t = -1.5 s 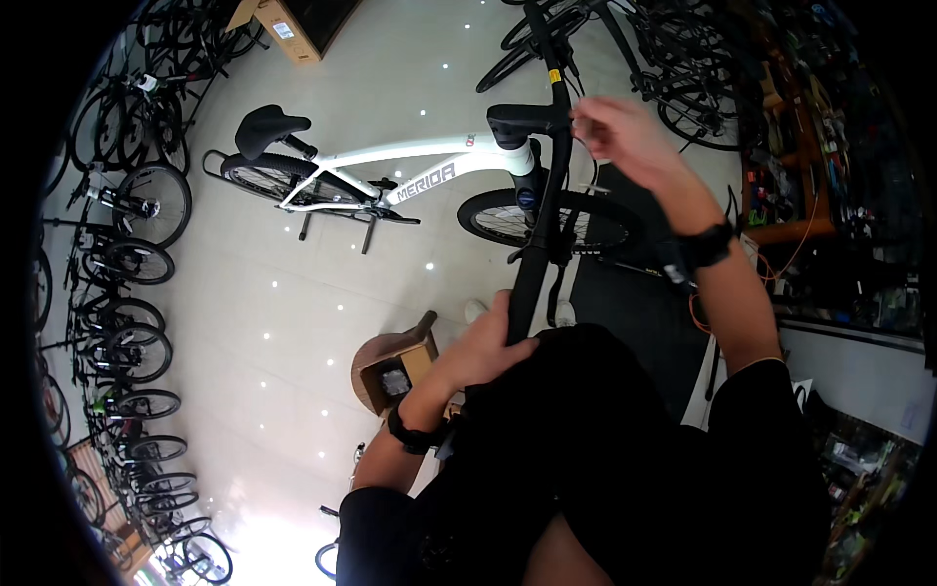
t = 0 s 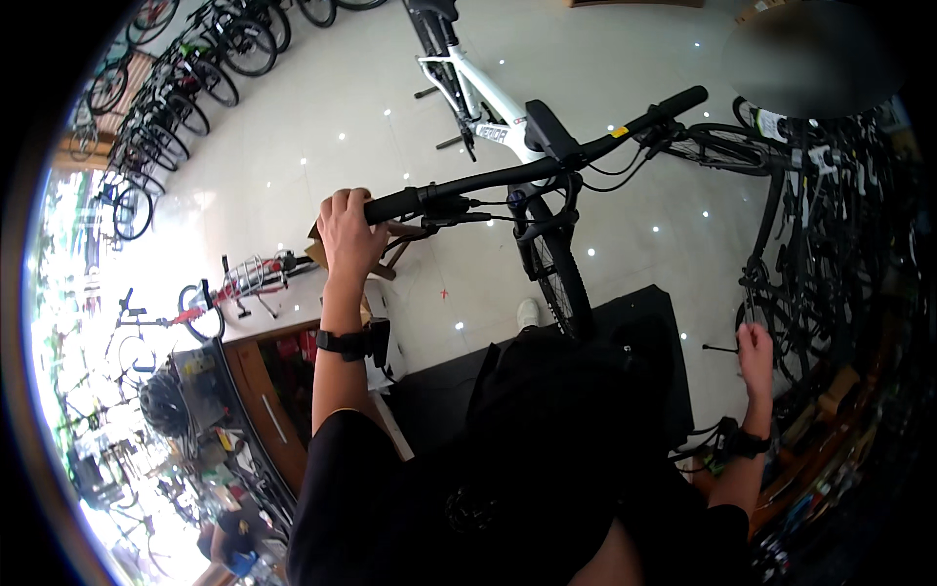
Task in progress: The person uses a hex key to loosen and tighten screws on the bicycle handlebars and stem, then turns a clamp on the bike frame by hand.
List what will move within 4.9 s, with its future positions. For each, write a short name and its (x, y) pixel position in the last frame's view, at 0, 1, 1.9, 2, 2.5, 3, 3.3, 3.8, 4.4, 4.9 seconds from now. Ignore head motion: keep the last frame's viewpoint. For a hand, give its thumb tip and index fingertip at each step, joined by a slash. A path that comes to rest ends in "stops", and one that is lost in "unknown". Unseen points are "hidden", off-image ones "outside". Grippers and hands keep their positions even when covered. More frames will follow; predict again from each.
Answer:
silver L-shaped hex key: (723, 349) (666, 155) outside outside (413, 79) (420, 137) (425, 164) (421, 171) (434, 196) (442, 202)
left hand: (379, 221)/(367, 196) (453, 218)/(405, 225) (410, 239)/(435, 223) (418, 236)/(437, 222) (449, 227)/(439, 204) (434, 248)/(441, 244) (447, 244)/(439, 244) (446, 239)/(441, 245) (442, 235)/(413, 253) (435, 243)/(386, 211)
right hand: (744, 325)/(740, 338) (664, 155)/(670, 169) outside outside (404, 68)/(390, 62) (404, 116)/(406, 125) (410, 139)/(408, 142) (410, 153)/(404, 157) (405, 164)/(423, 173) (415, 168)/(426, 178)

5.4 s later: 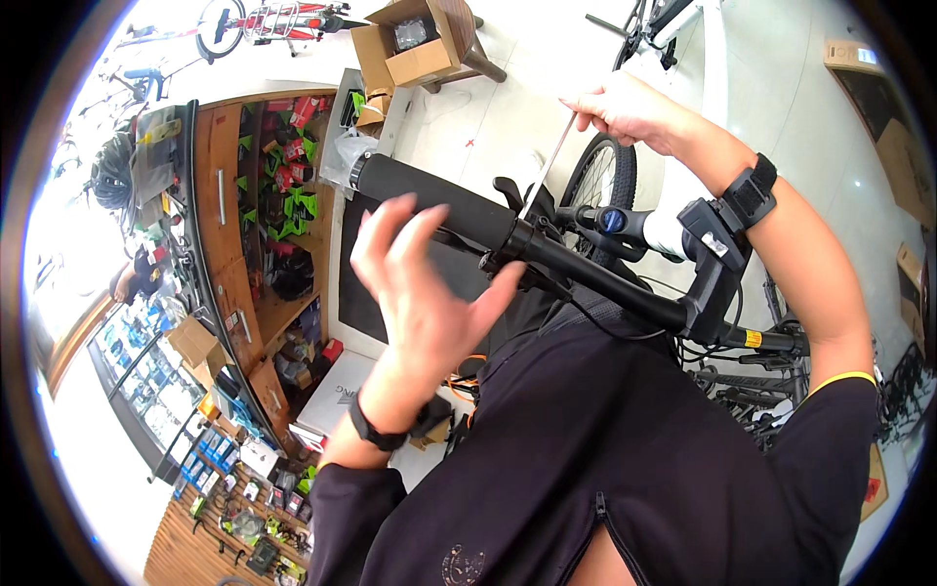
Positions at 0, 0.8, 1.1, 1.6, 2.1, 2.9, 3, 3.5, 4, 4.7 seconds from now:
left hand: (496, 264)/(446, 217) (523, 266)/(557, 281) (530, 268)/(564, 283) (531, 270)/(563, 283) (532, 271)/(562, 282) (532, 271)/(563, 283) (533, 272)/(561, 282) (534, 274)/(562, 283) (534, 271)/(559, 281) (539, 280)/(562, 288)
right hand: (558, 99)/(579, 125) (554, 95)/(548, 114) (554, 84)/(545, 116) (540, 94)/(540, 119) (543, 103)/(562, 107) (541, 95)/(536, 115) (538, 91)/(530, 113) (544, 98)/(571, 126) (581, 109)/(565, 98) (589, 101)/(574, 98)

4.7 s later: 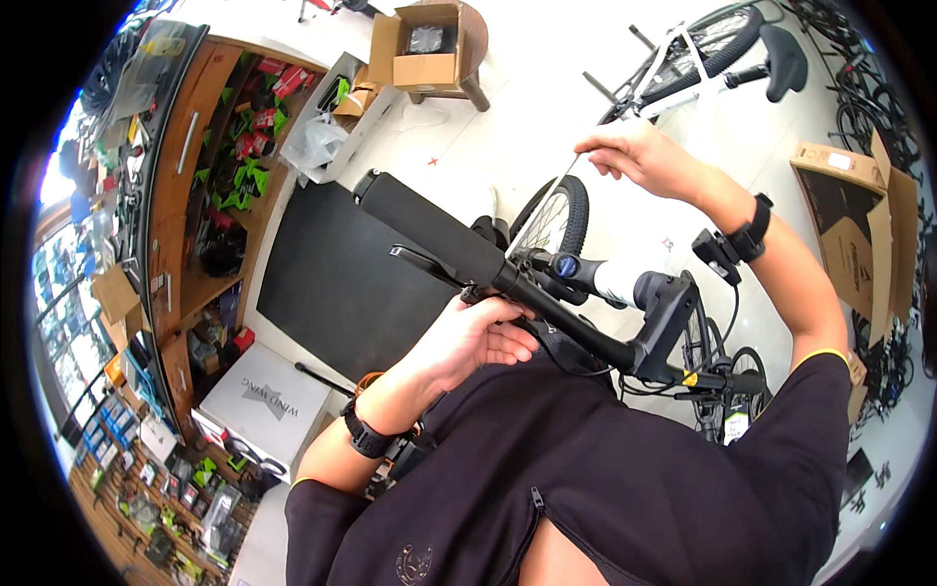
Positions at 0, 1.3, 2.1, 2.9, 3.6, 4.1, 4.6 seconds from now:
silver L-shaped hex key: (543, 202) (540, 207) (542, 200) (540, 183) (537, 204) (535, 193) (576, 144)
left hand: (513, 304)/(530, 315) (515, 315)/(527, 318) (445, 315)/(442, 322) (522, 218)/(514, 207) (523, 226)/(514, 230) (504, 310)/(511, 265) unknown
right hand: (594, 157)/(580, 151) (541, 132)/(549, 158) (573, 144)/(545, 146) (564, 141)/(536, 146) (568, 153)/(574, 175) (560, 139)/(564, 170) (647, 92)/(641, 118)

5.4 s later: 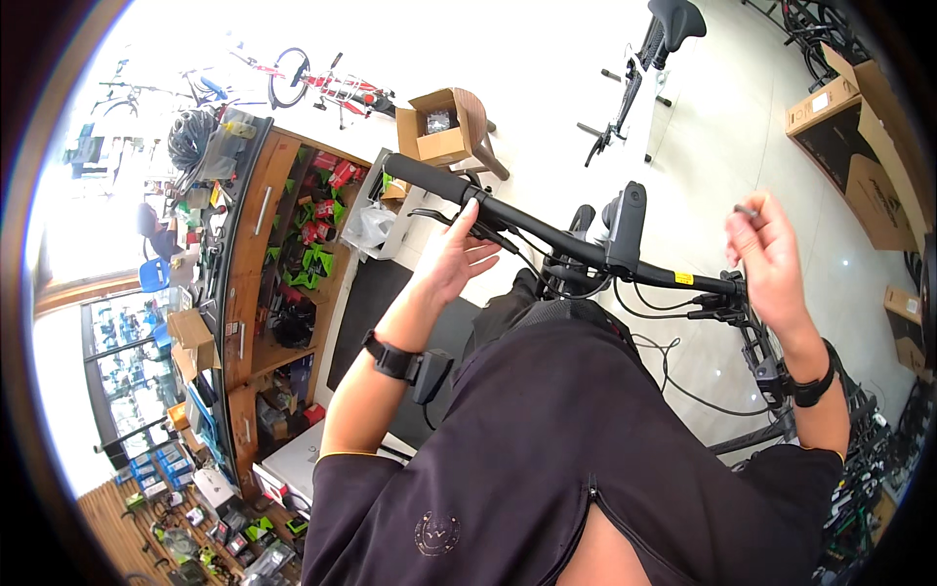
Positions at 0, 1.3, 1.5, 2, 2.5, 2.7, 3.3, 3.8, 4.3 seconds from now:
silver L-shaped hex key: (744, 234) (538, 193) (535, 192) (488, 197) (486, 193) (485, 196) (512, 198) (520, 159) (505, 151)
left hand: (470, 204)/(491, 224) (466, 240)/(476, 236) (463, 242)/(472, 235) (471, 262)/(474, 248) (478, 247)/(490, 242) (480, 262)/(489, 244) (489, 238)/(489, 214) (489, 223)/(490, 215) (490, 223)/(487, 217)
right hand: (736, 218)/(737, 218) (505, 186)/(517, 193) (505, 187)/(517, 195) (508, 190)/(516, 198) (503, 191)/(515, 193) (503, 192)/(511, 197) (516, 195)/(531, 201) (529, 151)/(536, 156) (510, 134)/(512, 163)

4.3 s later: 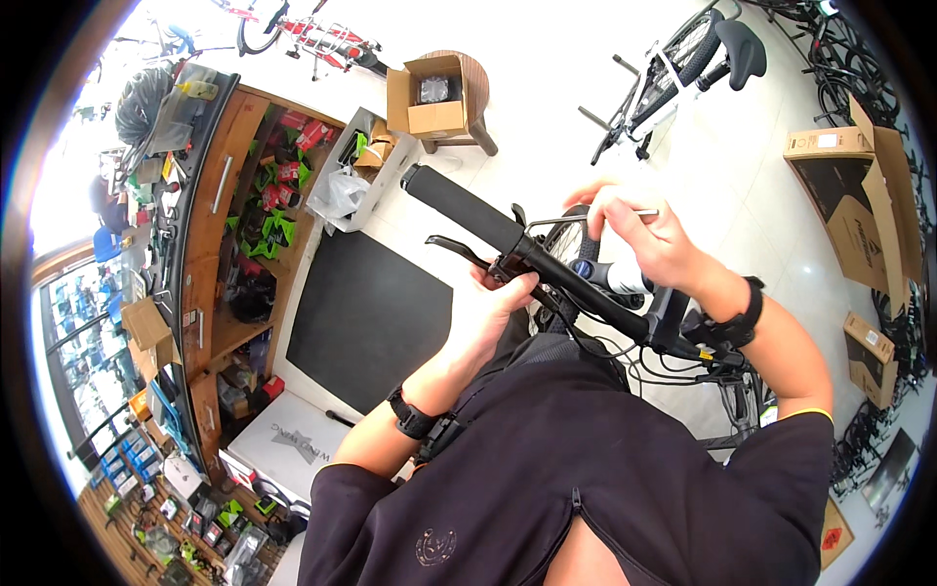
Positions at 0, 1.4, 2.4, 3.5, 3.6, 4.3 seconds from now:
silver L-shaped hex key: (589, 217) (493, 161) (652, 221) (570, 245) (570, 247) (591, 225)
left hand: (531, 273)/(524, 260) (536, 277)/(536, 263) (531, 264)/(530, 251) (536, 273)/(546, 241) stops
right hand: (602, 200)/(592, 232) (473, 141)/(493, 183) (624, 177)/(626, 198) (548, 260)/(568, 258) (547, 261)/(568, 257) (595, 227)/(598, 222)

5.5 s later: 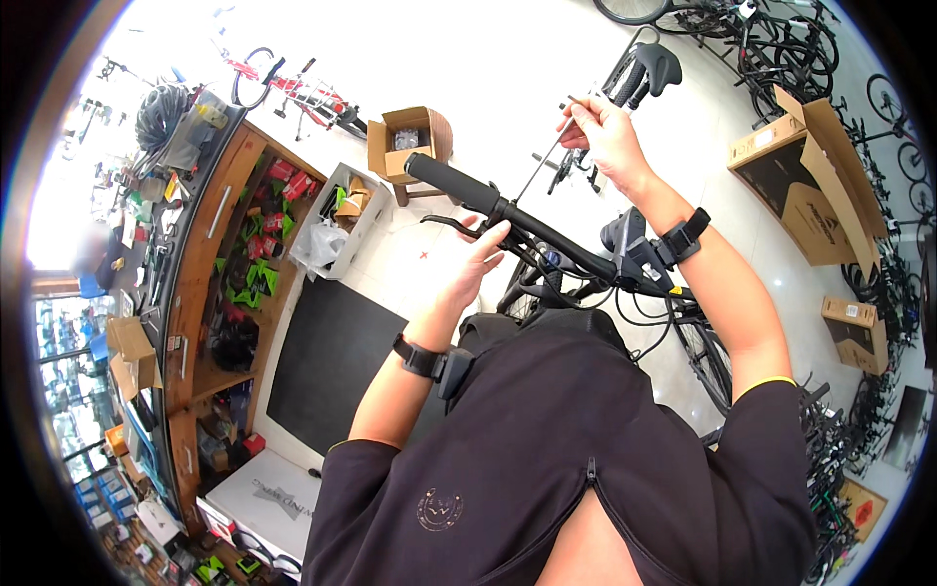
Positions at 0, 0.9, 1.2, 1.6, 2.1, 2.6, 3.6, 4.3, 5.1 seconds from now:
left hand: (500, 229)/(479, 219) (507, 208)/(481, 192) (507, 207)/(481, 191) (509, 217)/(491, 193) (513, 235)/(495, 199) (514, 235)/(498, 201) (515, 234)/(498, 198) (515, 235)/(494, 202) (530, 187)/(513, 186)
right hand: (574, 104)/(564, 116) (560, 104)/(552, 115) (554, 98)/(558, 115) (565, 107)/(574, 109) (566, 109)/(562, 105) (555, 107)/(541, 109) (590, 116)/(565, 100) (546, 98)/(553, 107) (564, 111)/(558, 109)

